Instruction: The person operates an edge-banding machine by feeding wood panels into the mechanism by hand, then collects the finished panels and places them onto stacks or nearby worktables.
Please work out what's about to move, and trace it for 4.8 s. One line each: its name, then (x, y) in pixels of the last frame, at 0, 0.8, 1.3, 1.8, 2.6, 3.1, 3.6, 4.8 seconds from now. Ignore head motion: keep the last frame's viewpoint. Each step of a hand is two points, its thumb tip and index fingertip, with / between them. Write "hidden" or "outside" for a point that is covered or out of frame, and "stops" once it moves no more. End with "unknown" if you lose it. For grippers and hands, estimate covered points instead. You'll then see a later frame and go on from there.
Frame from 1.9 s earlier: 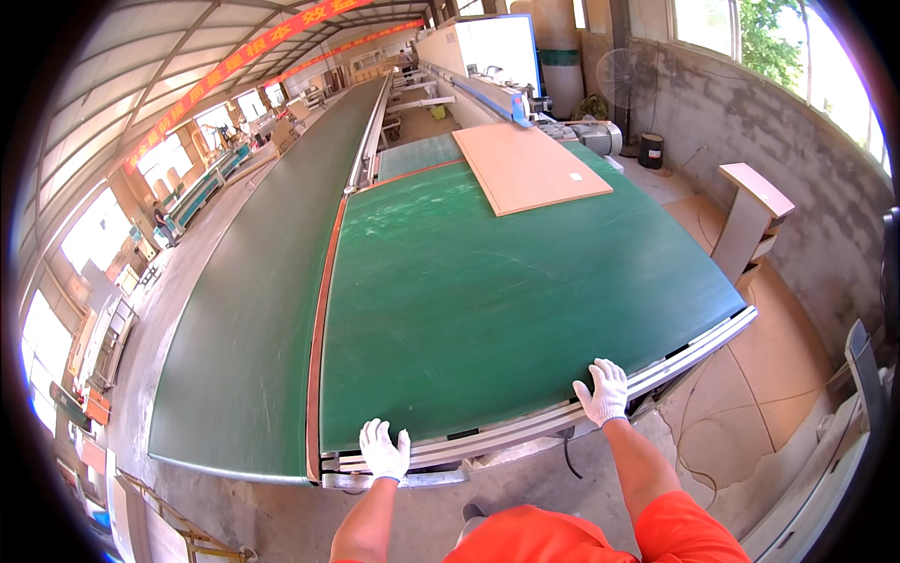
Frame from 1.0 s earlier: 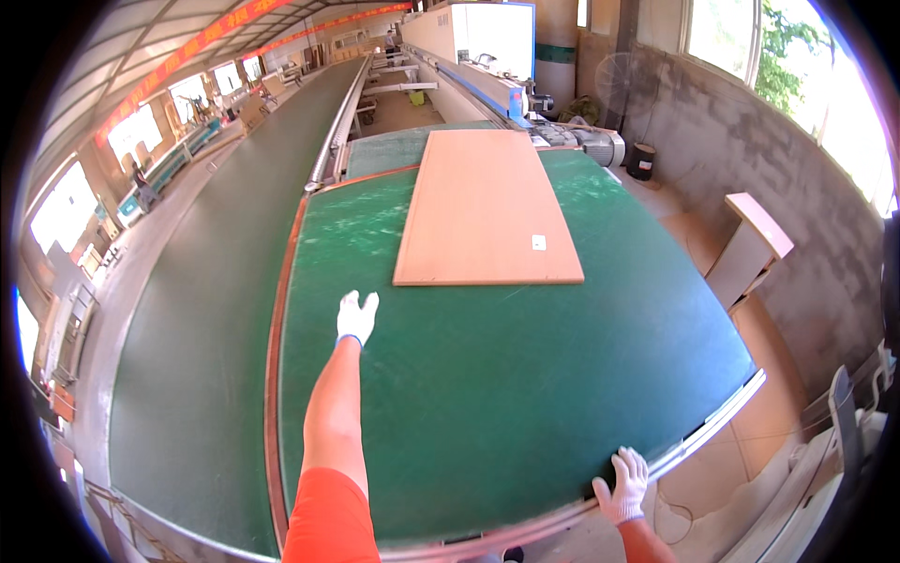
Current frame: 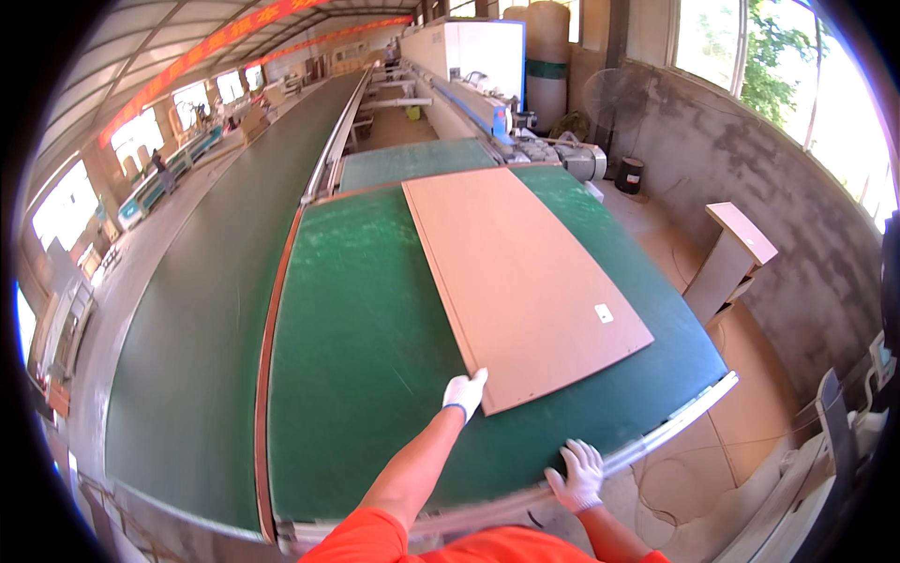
large wide wood panel: (513, 274) (474, 474) outside outside hidden (151, 549) (134, 541) hidden
left hand: (483, 369)/(471, 385) outside outside outside outside unknown
right hand: (551, 472)/(565, 452) (631, 466)/(636, 463) (566, 535)/(559, 528) (433, 539)/(426, 534) outside (170, 465)/(173, 451) (153, 437)/(167, 432) outside

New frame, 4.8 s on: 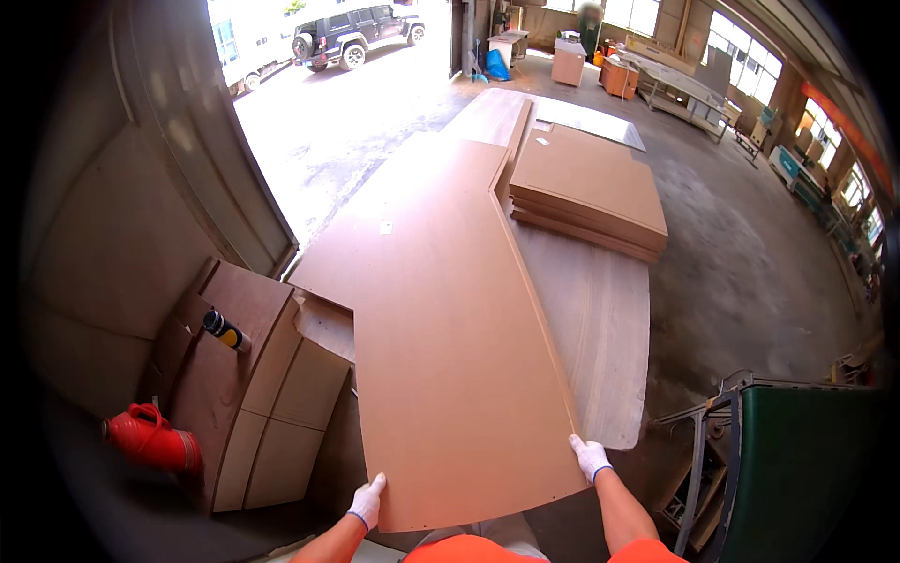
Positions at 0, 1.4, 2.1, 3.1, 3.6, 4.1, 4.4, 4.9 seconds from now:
large wide wood panel: (450, 331) (406, 223) (401, 219) hidden hidden hidden hidden hidden
left hand: (378, 471)/(384, 473) (313, 282)/(298, 278) (443, 341)/(439, 313) (575, 533)/(573, 519) outside unknown
right hand: (568, 437)/(573, 448) (428, 338)/(447, 356) (467, 521)/(462, 533) outside outside unknown

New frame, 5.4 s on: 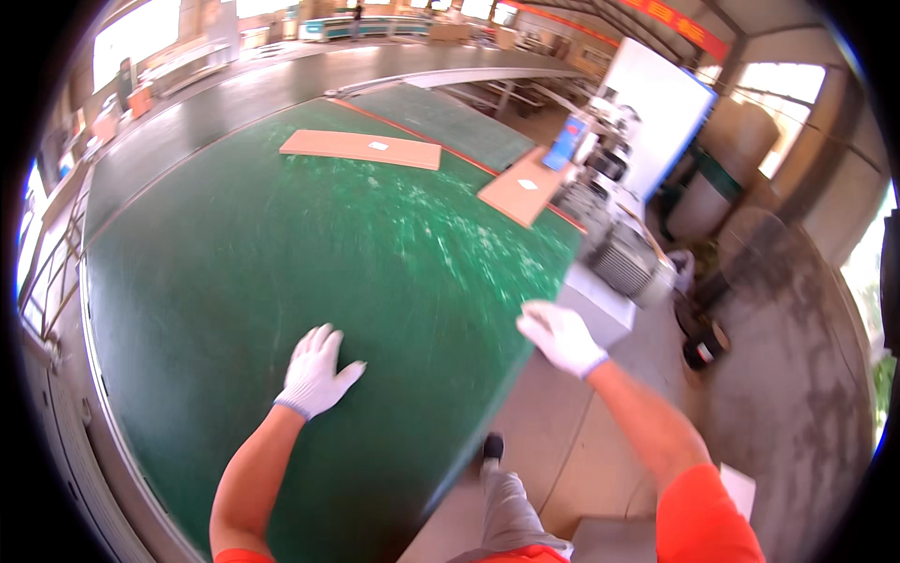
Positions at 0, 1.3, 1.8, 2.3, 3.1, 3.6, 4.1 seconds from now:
narrow wood panel with white label: (361, 148) (457, 154) (506, 207) (546, 278) (575, 349) (695, 507) (742, 501)
narrow wood panel with white label: (523, 187) (523, 187) (523, 187) (574, 260) (668, 355) (744, 463) (752, 483)
left hand: (356, 361)/(334, 329) (487, 194)/(468, 201) (536, 261)/(520, 266) (580, 315)/(582, 304) (644, 398)/(625, 394) (713, 464)/(695, 491) (725, 494)/(715, 502)
right hand: (520, 319)/(524, 307) (488, 173)/(496, 186) (516, 212)/(518, 202) (543, 281)/(538, 260) (626, 346)/(599, 332) (696, 425)/(691, 459) (717, 458)/(697, 490)

